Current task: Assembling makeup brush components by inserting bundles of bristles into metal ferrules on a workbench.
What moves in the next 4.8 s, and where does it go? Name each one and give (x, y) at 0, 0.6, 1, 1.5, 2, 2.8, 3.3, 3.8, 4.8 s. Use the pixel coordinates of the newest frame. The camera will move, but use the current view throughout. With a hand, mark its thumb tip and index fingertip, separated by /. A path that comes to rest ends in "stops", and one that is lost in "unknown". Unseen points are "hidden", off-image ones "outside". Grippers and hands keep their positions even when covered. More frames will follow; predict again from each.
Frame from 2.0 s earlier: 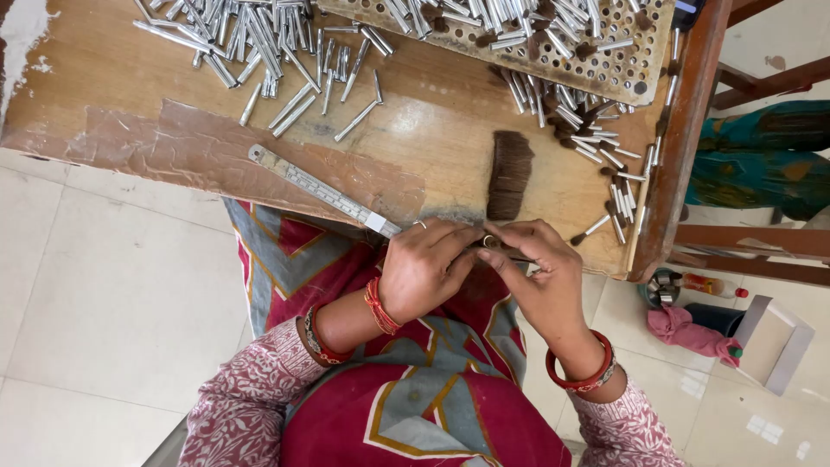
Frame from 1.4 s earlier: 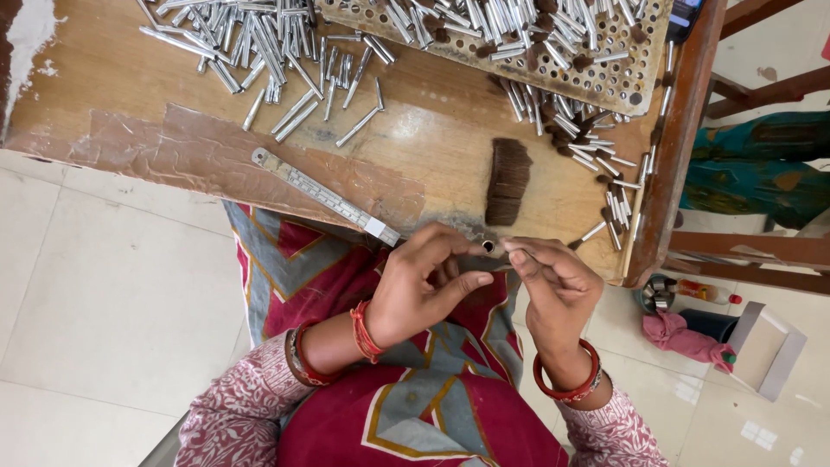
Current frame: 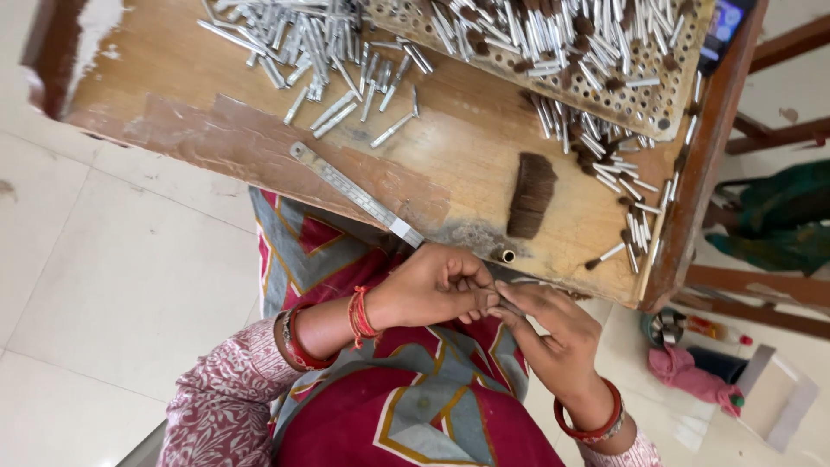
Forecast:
silver metal ferrule: (383, 137) (383, 137) (438, 204) (502, 281) (506, 287) (506, 275) (505, 279) (505, 276) (511, 273)
small tuft of brown bristles: (499, 298) (513, 292) (521, 289) (513, 285) (513, 294) (515, 281) (513, 287) (517, 290) hidden
left hand: (491, 299)/(491, 301) (395, 140)/(390, 136) (377, 142)/(400, 113) (488, 266)/(492, 259) (495, 275)/(498, 272) (493, 265)/(494, 260) (490, 272)/(496, 263) (493, 276)/(495, 260) (489, 269)/(492, 261)
right hand: (503, 312)/(506, 284) (526, 298)/(526, 282) (531, 296)/(531, 281) (523, 294)/(529, 284) (521, 295)/(526, 285) (519, 288)/(523, 266) (515, 295)/(520, 268) (522, 299)/(527, 274) (499, 310)/(520, 266)

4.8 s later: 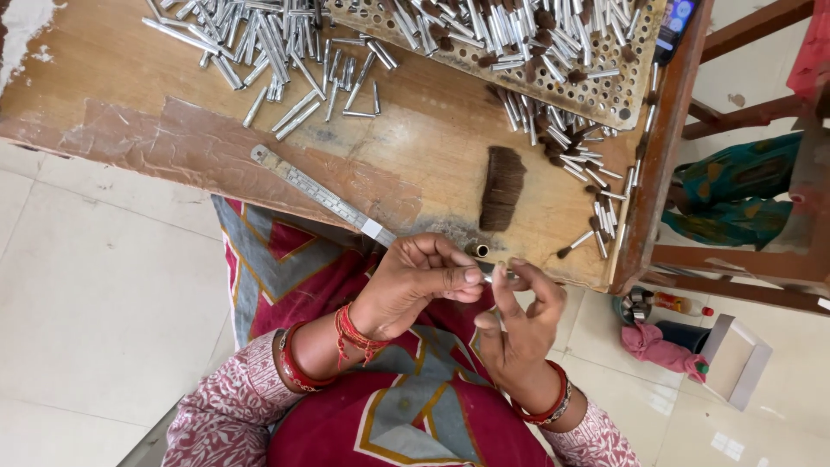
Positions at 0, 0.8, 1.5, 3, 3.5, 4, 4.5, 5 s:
silver metal ferrule: (485, 276) (461, 247) (455, 233) (463, 232) (460, 229) (482, 256) (476, 268) (476, 265)
wooden stick with metal tip: (621, 224) (638, 206) (654, 220) (506, 278) (509, 277) (560, 210) stops
small tuft of brown bristles: hidden hidden hidden (446, 220) (450, 212) (486, 252) stops
left hand: (464, 273)/(466, 265) (454, 246)/(459, 239) (447, 235)/(454, 226) (457, 232)/(457, 225) (458, 238)/(459, 228) (478, 272)/(475, 257) (473, 279)/(468, 266) (470, 276)/(471, 262)
right hand: (476, 313)/(494, 269) (629, 223)/(666, 200) (636, 225)/(660, 226) (512, 285)/(503, 264) (512, 286)/(507, 260) (504, 268)/(512, 248) (489, 269)/(491, 257) (486, 273)/(489, 248)

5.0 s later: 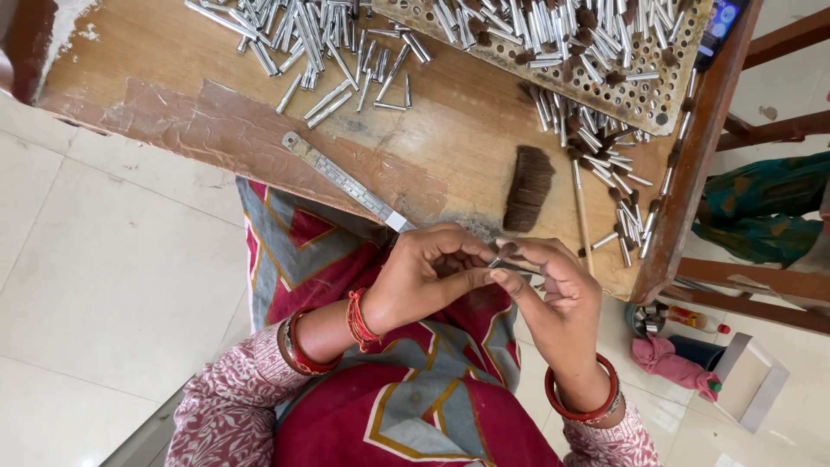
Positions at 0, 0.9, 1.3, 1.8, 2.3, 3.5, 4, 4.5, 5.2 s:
silver metal ferrule: (494, 263) (488, 272) (481, 262) (438, 251) (428, 240) hidden hidden hidden hidden
small tuft of brown bristles: (506, 250) hidden hidden (433, 246) (417, 232) hidden hidden hidden hidden
left hand: (488, 275)/(489, 260) (480, 287)/(486, 277) (462, 285)/(456, 259) (376, 244)/(393, 212) (367, 239)/(388, 207) (523, 221)/(546, 191) (529, 241)/(576, 165) (525, 231)/(571, 170) (536, 220)/(572, 155)
right hand: (505, 273)/(509, 247) (499, 272)/(495, 260) (482, 280)/(481, 268) (444, 261)/(443, 243) (435, 252)/(432, 235) (559, 282)/(530, 251) (541, 270)/(540, 253) (541, 271)/(539, 256) (530, 269)/(533, 252)

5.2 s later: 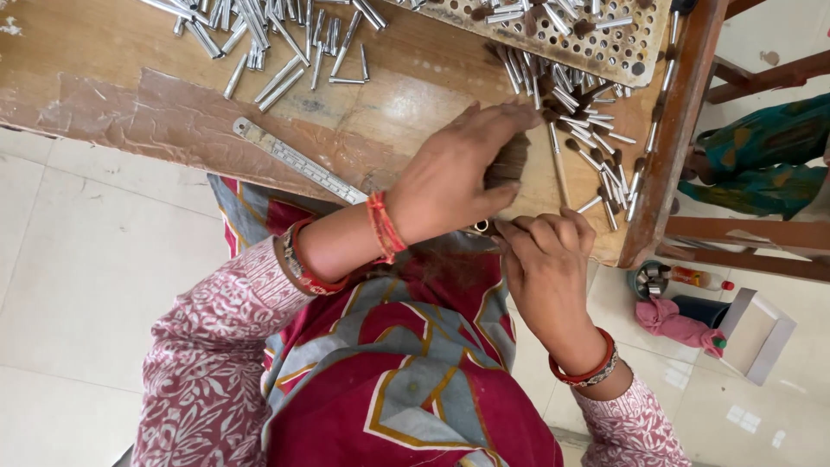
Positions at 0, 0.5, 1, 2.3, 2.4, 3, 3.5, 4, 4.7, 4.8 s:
small tuft of brown bristles: (495, 228) (489, 250) (483, 274) (484, 229) (486, 234) (488, 235) (489, 225) (490, 232) (478, 223) (479, 224)
left hand: (501, 191)/(530, 118) (460, 256)/(458, 233) (474, 266)/(474, 260) (463, 239)/(482, 219) (466, 242)/(482, 221) (471, 243)/(477, 199) (344, 116)/(345, 103) (447, 227)/(441, 201) (478, 244)/(466, 213) (477, 243)/(465, 212)
right hand: (501, 243)/(502, 225) (495, 253)/(496, 246) (480, 280)/(500, 247) (488, 245)/(494, 224) (485, 248)/(500, 215) (486, 253)/(515, 211) (491, 233)/(500, 217) (480, 233)/(484, 215) (486, 241)/(479, 214) (486, 238)/(481, 210)

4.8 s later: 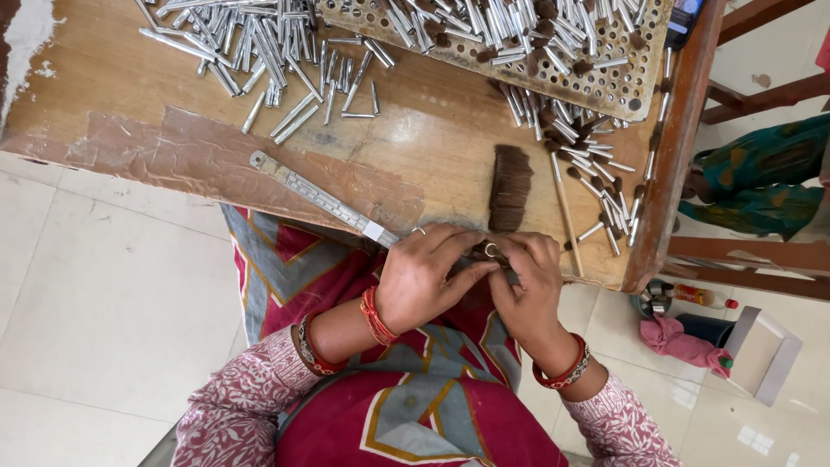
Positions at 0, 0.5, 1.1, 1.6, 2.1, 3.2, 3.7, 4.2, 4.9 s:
silver metal ferrule: (358, 115) (358, 115) (358, 115) (358, 115) (358, 115) hidden (463, 254) (480, 283) (479, 271)
small tuft of brown bristles: (492, 250) (489, 247) (491, 250) (491, 282) (490, 279) (488, 285) (490, 278) (491, 290) (490, 277)
left hand: (490, 268)/(478, 238) (479, 259)/(478, 239) (483, 265)/(478, 240) (474, 279)/(488, 286) (465, 278)/(472, 278) (354, 121)/(361, 118) (467, 274)/(484, 252) (469, 270)/(474, 266) (467, 261)/(468, 256)
right hand: (498, 264)/(493, 237) (489, 271)/(494, 233) (494, 253)/(492, 240) (504, 285)/(503, 274) (530, 285)/(526, 274) (498, 290)/(496, 275) (502, 287)/(501, 276) (499, 289)/(504, 282) (492, 285)/(493, 263)

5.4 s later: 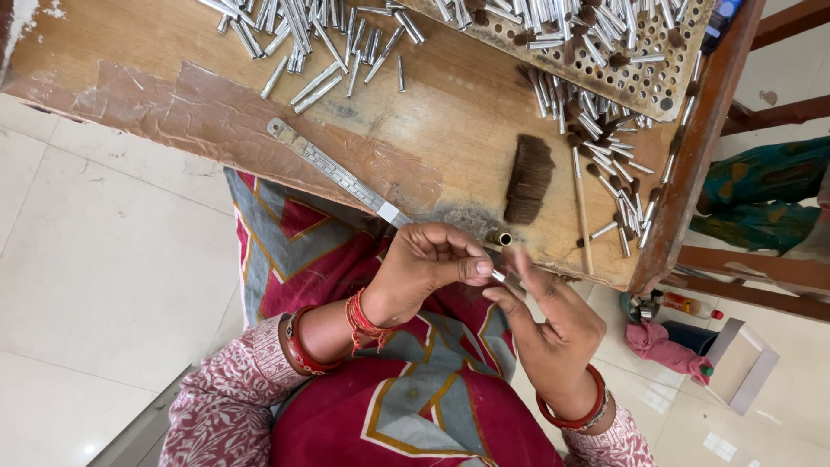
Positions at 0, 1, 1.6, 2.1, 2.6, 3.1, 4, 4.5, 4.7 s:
silver metal ferrule: (495, 274) (500, 279) (498, 270) (486, 260) (471, 202) (485, 216) (499, 254) (498, 260) (499, 261)
wooden stick with metal tip: (584, 210) (584, 210) (584, 210) (584, 210) (583, 246) (530, 271) (589, 221) stops
small tuft of brown bristles: (511, 284) (510, 286) hidden hidden hidden (473, 202) (508, 248) (505, 254) (505, 255)
left hand: (478, 262)/(481, 256) (479, 270)/(482, 261) (478, 263)/(481, 258) (478, 267)/(486, 253) (463, 205)/(461, 193) (476, 221)/(475, 209) (493, 269)/(493, 251) (494, 274)/(494, 259) (492, 276)/(492, 260)
right hand: (504, 285)/(511, 256) (510, 292)/(516, 270) (498, 309)/(543, 265) (504, 272)/(520, 254) (578, 247)/(589, 221) (525, 276)/(523, 253) (510, 260)/(513, 238) (510, 261)/(513, 251) (510, 262)/(513, 254)

